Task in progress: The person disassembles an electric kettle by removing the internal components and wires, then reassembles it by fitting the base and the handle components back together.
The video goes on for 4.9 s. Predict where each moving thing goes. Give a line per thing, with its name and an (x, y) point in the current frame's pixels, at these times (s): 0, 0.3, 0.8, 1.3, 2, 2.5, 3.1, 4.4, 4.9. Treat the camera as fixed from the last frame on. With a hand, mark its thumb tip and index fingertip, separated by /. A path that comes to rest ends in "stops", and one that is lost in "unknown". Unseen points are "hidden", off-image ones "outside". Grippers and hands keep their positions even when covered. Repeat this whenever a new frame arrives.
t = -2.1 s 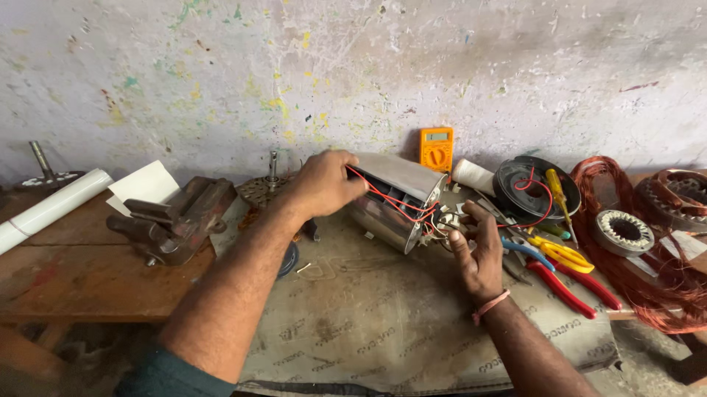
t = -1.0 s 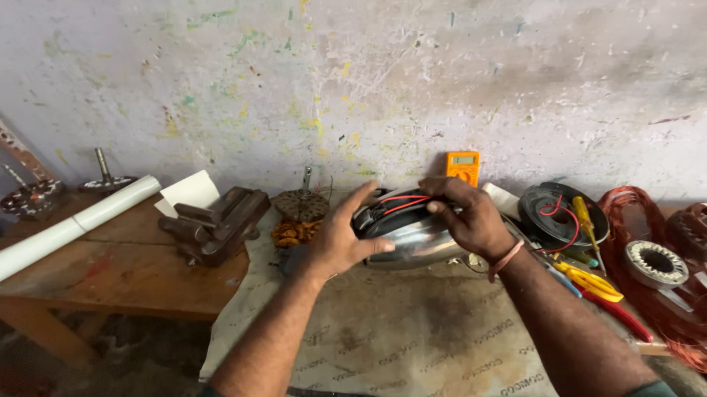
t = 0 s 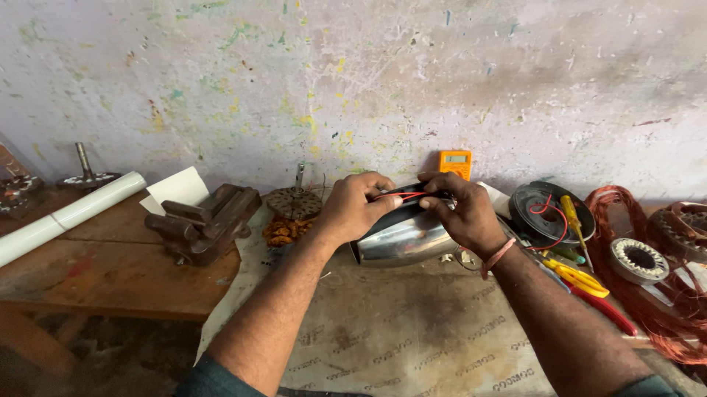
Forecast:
left hand: (398, 202)/(391, 192) (397, 198)/(390, 186) (400, 201)/(400, 194) (402, 216)/(399, 200) (398, 216)/(399, 202) (398, 216)/(399, 194) (398, 219)/(398, 199) (398, 205)/(397, 203) (402, 204)/(399, 197)
right hand: (422, 203)/(428, 191) (424, 204)/(431, 190) (430, 206)/(415, 192) (435, 208)/(414, 194) (441, 216)/(446, 194) (435, 208)/(436, 191) (418, 209)/(417, 202) (408, 204)/(410, 196) (413, 207)/(409, 196)

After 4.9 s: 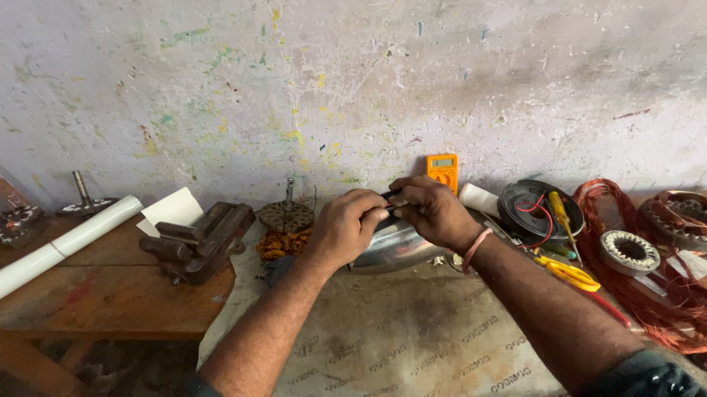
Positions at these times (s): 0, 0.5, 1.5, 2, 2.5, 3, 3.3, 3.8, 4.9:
stainless steel electric kettle: (394, 240) (393, 236) (395, 228) (397, 231) (398, 231) (391, 228) (391, 231) (390, 230) (366, 240)
left hand: (386, 212)/(384, 205) (382, 217)/(382, 203) (387, 201)/(399, 185) (393, 207)/(403, 192) (392, 208)/(402, 195) (363, 216)/(367, 182) (370, 219)/(374, 192) (357, 242)/(327, 180) (390, 212)/(431, 200)
right hand: (398, 214)/(393, 203) (419, 205)/(422, 190) (416, 187)/(414, 188) (418, 191)/(419, 187) (420, 208)/(414, 192) (412, 200)/(413, 190) (413, 201)/(414, 190) (415, 200)/(417, 190) (401, 273)/(407, 268)

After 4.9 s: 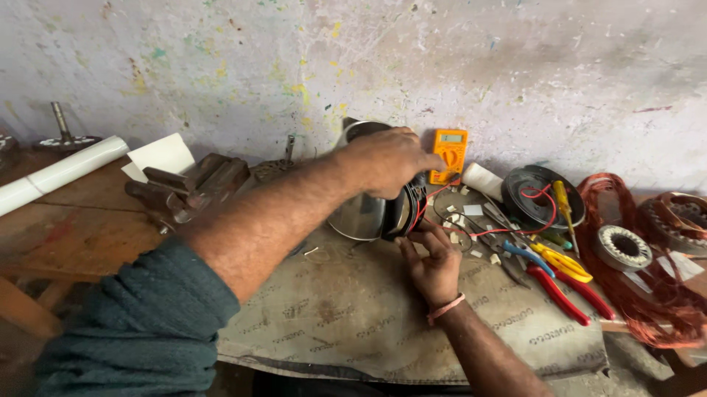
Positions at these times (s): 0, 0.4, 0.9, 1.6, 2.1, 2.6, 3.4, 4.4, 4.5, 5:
stainless steel electric kettle: (368, 204) (374, 207) (374, 188) (396, 193) (394, 189) (397, 188) (384, 182) (389, 178) stops
curved black plastic handle cover: hidden hidden hidden (341, 172) (319, 162) (305, 144) (337, 120) (386, 207) (391, 210) (404, 203)
left hand: (397, 176)/(442, 167) (415, 181)/(471, 145) (285, 186)/(288, 176) (320, 184)/(316, 182) (294, 183)/(283, 184) (274, 167)/(263, 164) (320, 187)/(304, 178) (388, 242)/(364, 220) (399, 248)/(372, 226) (404, 256)/(380, 225)
right hand: (401, 240)/(408, 236) (403, 241)/(419, 242) (397, 243)/(413, 228) (420, 235)/(430, 235) (412, 237)/(424, 226) (417, 237)/(424, 229) (372, 229)/(395, 231) (410, 224)/(393, 220) (414, 220)/(395, 221) (384, 217)/(417, 203)

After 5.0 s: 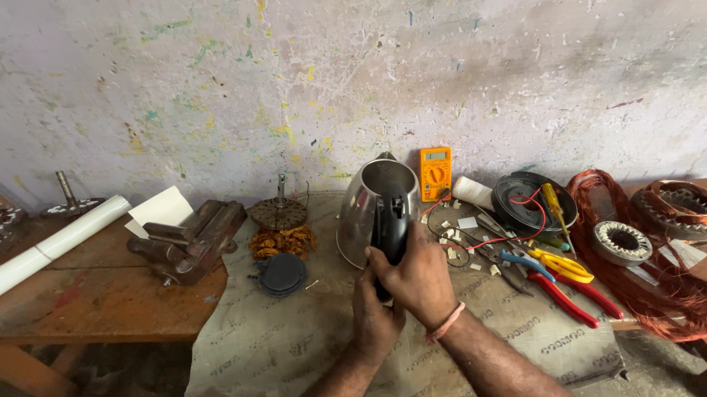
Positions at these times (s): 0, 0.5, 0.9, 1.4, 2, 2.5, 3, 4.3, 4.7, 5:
curved black plastic handle cover: (391, 234) (406, 221) (414, 204) (420, 189) (415, 192) (417, 195) (423, 198) (435, 194) stops
left hand: (399, 286)/(371, 257) (360, 207)/(361, 173) (386, 190)/(377, 184) (387, 191)/(376, 187) (386, 199)/(376, 190) (390, 200)/(380, 193) (393, 201)/(383, 194) (405, 212)/(396, 159) (404, 211)/(405, 176) (404, 210)/(409, 181)
right hand: (372, 250)/(403, 233) (389, 236)/(413, 237) (404, 220)/(423, 213) (426, 210)/(430, 190) (421, 213)/(425, 189) (422, 218)/(425, 193) (428, 225)/(433, 193) (443, 218)/(440, 194) (442, 219)/(439, 194) (445, 224)/(441, 198)

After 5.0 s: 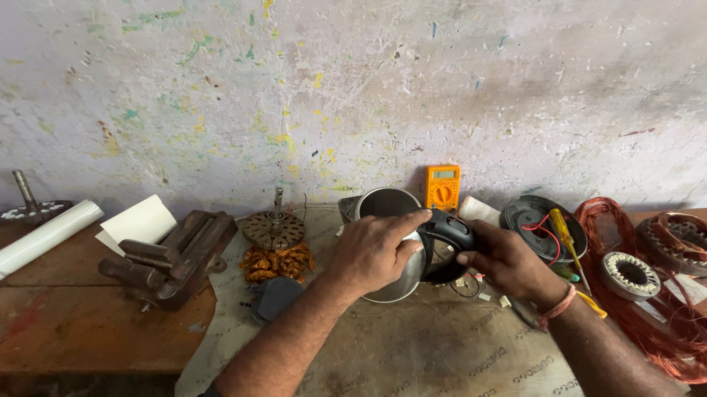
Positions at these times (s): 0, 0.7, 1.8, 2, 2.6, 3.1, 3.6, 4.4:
stainless steel electric kettle: (392, 245) (389, 249) (375, 236) (382, 235) (377, 242) (390, 249) (391, 252) (391, 258)
curved black plastic handle cover: (450, 229) (439, 226) (406, 221) (406, 237) (349, 224) (357, 217) (357, 223) (360, 229)
yellow-handled screwdriver: (566, 238) (566, 238) (566, 238) (566, 238) (566, 238) (570, 237) (548, 218) (534, 170)
left hand: (420, 246)/(427, 214) (406, 242)/(413, 212) (381, 239)/(365, 221) (404, 252)/(399, 254) (348, 231)/(352, 240) (365, 224)/(350, 246) (366, 247)/(360, 240) (376, 254)/(374, 208)
right hand: (459, 259)/(453, 228) (452, 242)/(446, 210) (408, 246)/(413, 234) (397, 266)/(410, 240) (534, 268)/(537, 261) (571, 294)/(576, 294) (546, 223)/(561, 218) (575, 156)/(613, 108)

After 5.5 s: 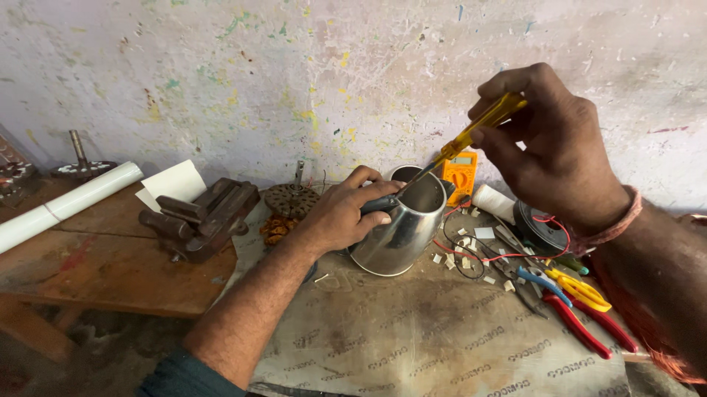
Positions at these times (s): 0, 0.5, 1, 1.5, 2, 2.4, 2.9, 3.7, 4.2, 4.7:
curved black plastic handle cover: (374, 205) (373, 206) (372, 207) (373, 208) (373, 208) (373, 208) (372, 208) (376, 206) (378, 204) (363, 195)
yellow-handled screwdriver: (462, 141) (454, 144) (446, 142) (439, 135) (439, 133) (441, 137) (440, 130) (453, 136) (464, 132) (469, 137)
left hand: (389, 222)/(403, 185) (387, 225)/(399, 190) (386, 227)/(399, 190) (389, 227)/(401, 189) (388, 226)/(401, 189) (388, 227)/(401, 189) (388, 226)/(400, 189) (390, 226)/(402, 188) (391, 221)/(404, 188) (380, 213)/(389, 179)
right hand: (479, 132)/(484, 92) (473, 142)/(479, 103) (477, 142)/(472, 125) (446, 124)/(443, 82) (431, 140)/(440, 92) (435, 135)/(445, 94) (422, 136)/(426, 70) (439, 123)/(449, 75) (447, 121)/(446, 66) (459, 124)/(466, 99)

